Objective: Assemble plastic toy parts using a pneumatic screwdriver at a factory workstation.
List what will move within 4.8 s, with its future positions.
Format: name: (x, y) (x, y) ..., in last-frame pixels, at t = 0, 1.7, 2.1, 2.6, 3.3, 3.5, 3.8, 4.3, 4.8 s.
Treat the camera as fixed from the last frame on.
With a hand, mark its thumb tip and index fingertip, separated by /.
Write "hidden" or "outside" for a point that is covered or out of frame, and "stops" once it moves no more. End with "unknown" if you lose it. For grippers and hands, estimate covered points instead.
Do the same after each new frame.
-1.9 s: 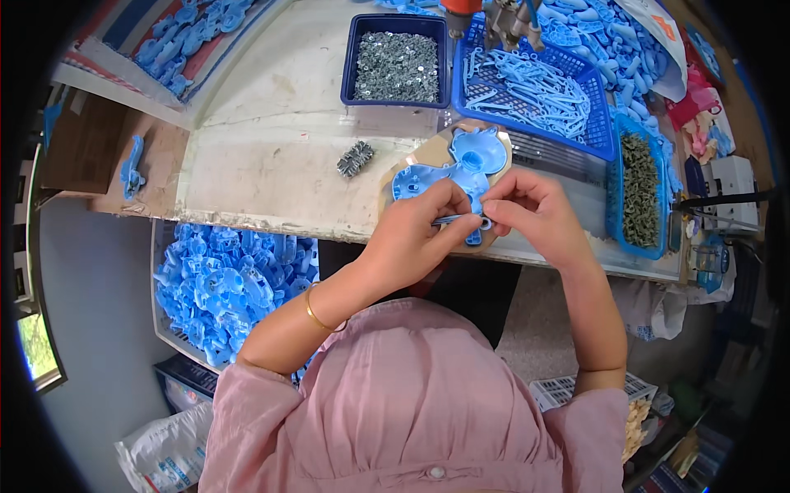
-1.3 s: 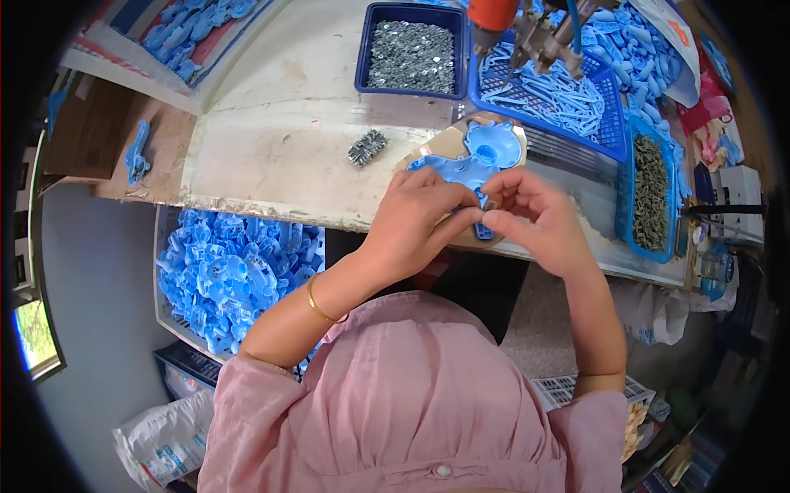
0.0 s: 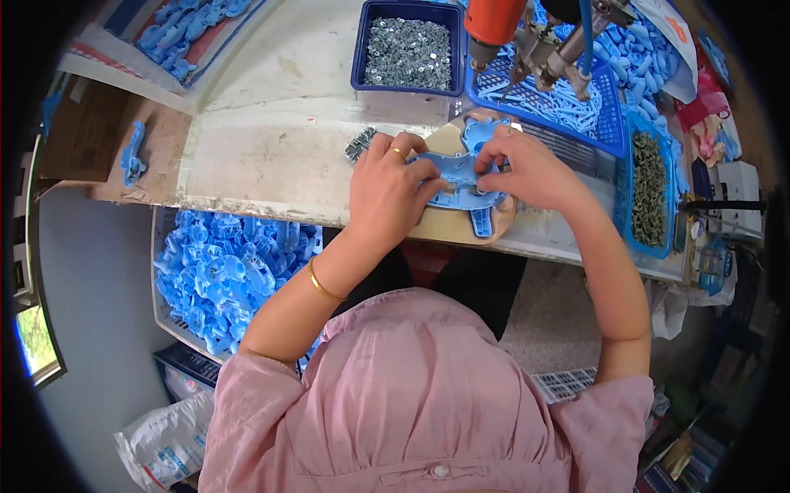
orange pneumatic screwdriver: (494, 21) (494, 21) outside outside (592, 13) (590, 15) (588, 16) (574, 26) (502, 52)
blue toy body shell: (459, 179) (462, 176) (475, 179) (475, 179) (475, 179) (475, 179) (475, 179) (475, 179) (458, 180)
small silver screw: hidden hidden hidden hidden hidden (480, 139) (477, 144) (469, 158) (413, 173)
left hand: (437, 186)/(430, 178) (442, 175)/(432, 161) (440, 78)/(428, 64) (429, 67)/(427, 63) (474, 157)/(470, 144) (476, 161)/(471, 150) (473, 161)/(468, 148) (462, 176)/(465, 164) (446, 196)/(427, 133)
right hand: (484, 190)/(487, 175) (465, 113)/(474, 53) outside outside (506, 6)/outside (500, 14)/outside (500, 16)/outside (480, 43)/(465, 25) (422, 83)/(422, 66)

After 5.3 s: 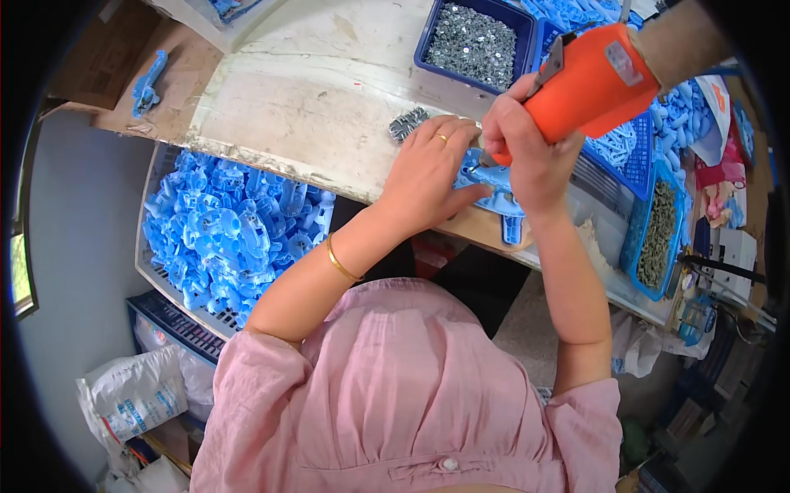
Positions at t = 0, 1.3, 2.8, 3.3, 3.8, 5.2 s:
orange pneumatic screwdriver: (578, 91) outside stops
black pneumatic tool with metal nozzle: hidden (679, 48) hidden (97, 319) stops
blue toy body shell: (491, 187) (509, 183) (213, 235) (211, 221) (211, 221) (271, 239)
left hand: (481, 192)/(479, 134) (500, 228)/(507, 209) (205, 263)/(199, 252) (267, 208)/(237, 197) (221, 281)/(203, 279) (274, 247)/(250, 232)

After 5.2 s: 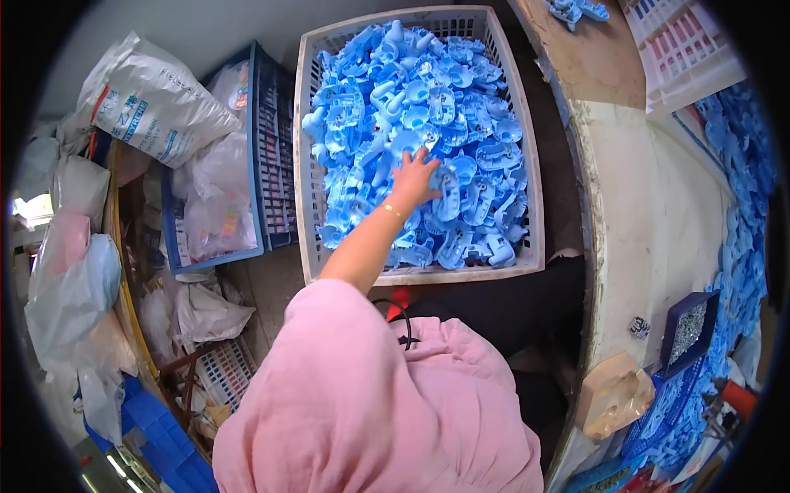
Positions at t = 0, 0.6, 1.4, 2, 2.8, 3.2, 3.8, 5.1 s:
blue toy body shell: hidden hidden hidden (395, 35) (401, 37) (408, 39) (323, 51) hidden
left hand: (438, 198)/(439, 164) (463, 85)/(465, 54) (494, 115)/(496, 99) (472, 111)/(465, 89) (405, 47)/(383, 32) (412, 52)/(387, 40) (342, 34)/(319, 36) (407, 250)/(395, 236)
right hand: (667, 479)/(671, 478) (663, 474)/(666, 472) (647, 482)/(645, 480) (648, 473)/(647, 473) outside outside (624, 487)/(623, 492) (631, 467)/(632, 465)

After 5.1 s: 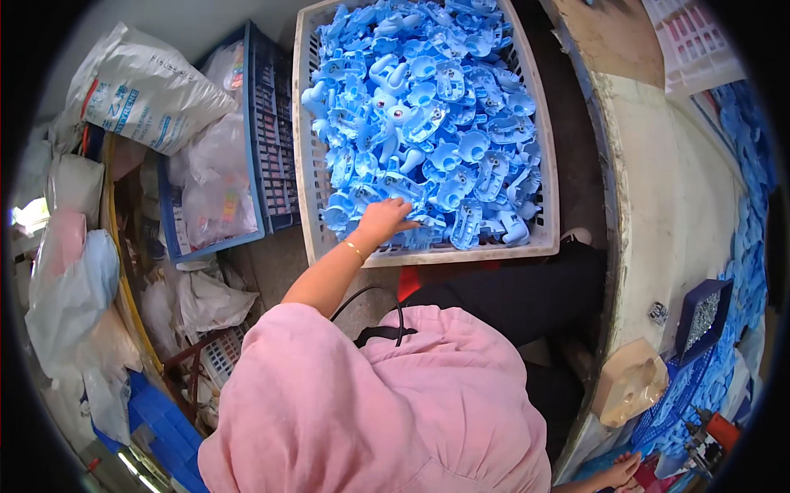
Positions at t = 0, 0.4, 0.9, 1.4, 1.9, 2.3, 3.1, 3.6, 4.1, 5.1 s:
white plastic crate of blue shells: (425, 126) (425, 126) (425, 126) (427, 119) (435, 118) (453, 118) (533, 23) stops
bunch of blue toy body shells: hidden hidden hidden hidden hidden hidden (737, 126) (737, 126) (737, 126) (727, 159)
left hand: (415, 230)/(403, 215) (388, 209)/(372, 209) (349, 172)/(331, 166) (421, 259)/(421, 242) (410, 254)/(416, 241) (403, 248)/(408, 237) (418, 234)/(427, 209) (618, 234)/(621, 223) (699, 273)/(704, 267) (737, 154)/(735, 146)
right hand: (639, 455)/(639, 453) (634, 457)/(634, 459) (635, 447)/(633, 446) (632, 457)/(629, 457) (617, 472)/(621, 469) (627, 467)/(630, 464) (656, 448)/(651, 445) (730, 371)/(731, 369) unknown

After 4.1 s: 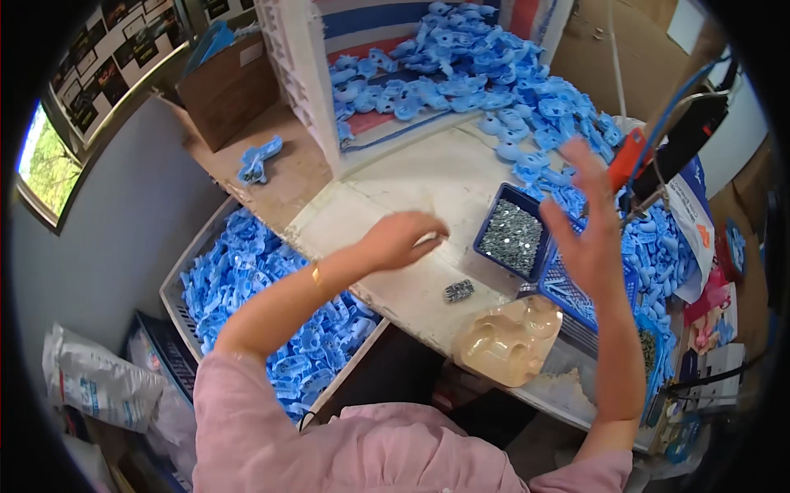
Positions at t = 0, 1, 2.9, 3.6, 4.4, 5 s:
orange pneumatic screwdriver: (627, 158) (670, 230) (655, 214) (637, 199) (627, 193) (631, 196)
black pneumatic tool with metal nozzle: (673, 154) hidden (662, 211) (647, 203) (653, 205) (658, 214)
bunch of blue toy body shells: (438, 80) (463, 112) (477, 128) (467, 149) (459, 139) (451, 142)
left hand: (436, 242)/(441, 232) (442, 110)/(440, 106) (459, 110)/(479, 95) (435, 83)/(450, 65) (434, 127)/(465, 117) (351, 91)/(329, 89)
right hand: (560, 201)/(574, 156) (660, 237)/(687, 210) (638, 248)/(649, 224) (624, 238)/(633, 214) (623, 234)/(628, 212) (616, 259)/(614, 238)

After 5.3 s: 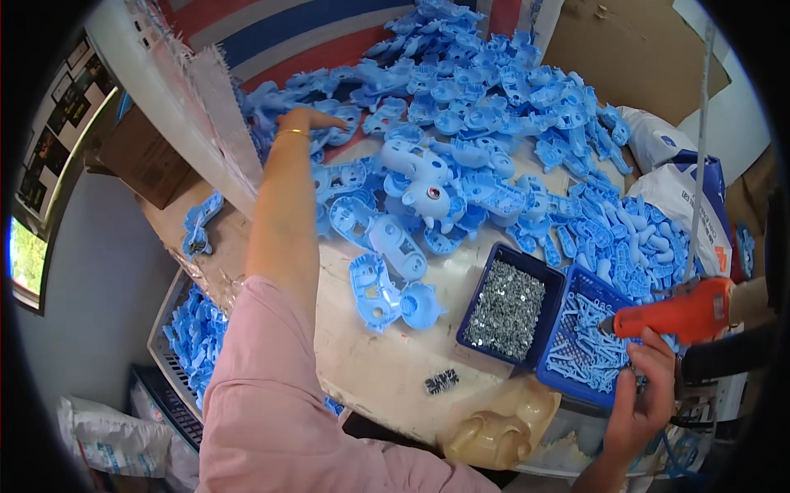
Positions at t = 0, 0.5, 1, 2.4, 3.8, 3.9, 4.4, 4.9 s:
orange pneumatic screwdriver: (676, 316) (657, 341) stops
black pneumatic tool with metal nozzle: (704, 361) (674, 378) stops
bunch of blue toy body shells: (420, 185) (406, 206) (447, 204) (394, 233) stops
small blue toy leg piece: hidden hidden hidden (599, 396) (473, 430) (469, 442) stops
small blue toy leg piece: hidden hidden hidden (611, 388) (507, 444) (507, 445) (509, 444) hidden
blue toy body shell: hidden hidden hidden hidden (441, 302) (441, 302) (439, 265) (471, 340)
left hand: (339, 127)/(313, 120) (423, 187)/(403, 166) (487, 165)/(474, 150) (558, 423)/(588, 402) (453, 446)/(475, 438) (452, 429)/(475, 420) (421, 263)/(443, 239) (443, 344)/(434, 310)
right hand: (627, 377)/(635, 353) (573, 383)/(578, 367) (546, 427)/(548, 413) (602, 400)/(600, 373) (501, 463)/(508, 456) (498, 466)/(505, 458) (501, 456)/(504, 453) (470, 444)/(482, 429)

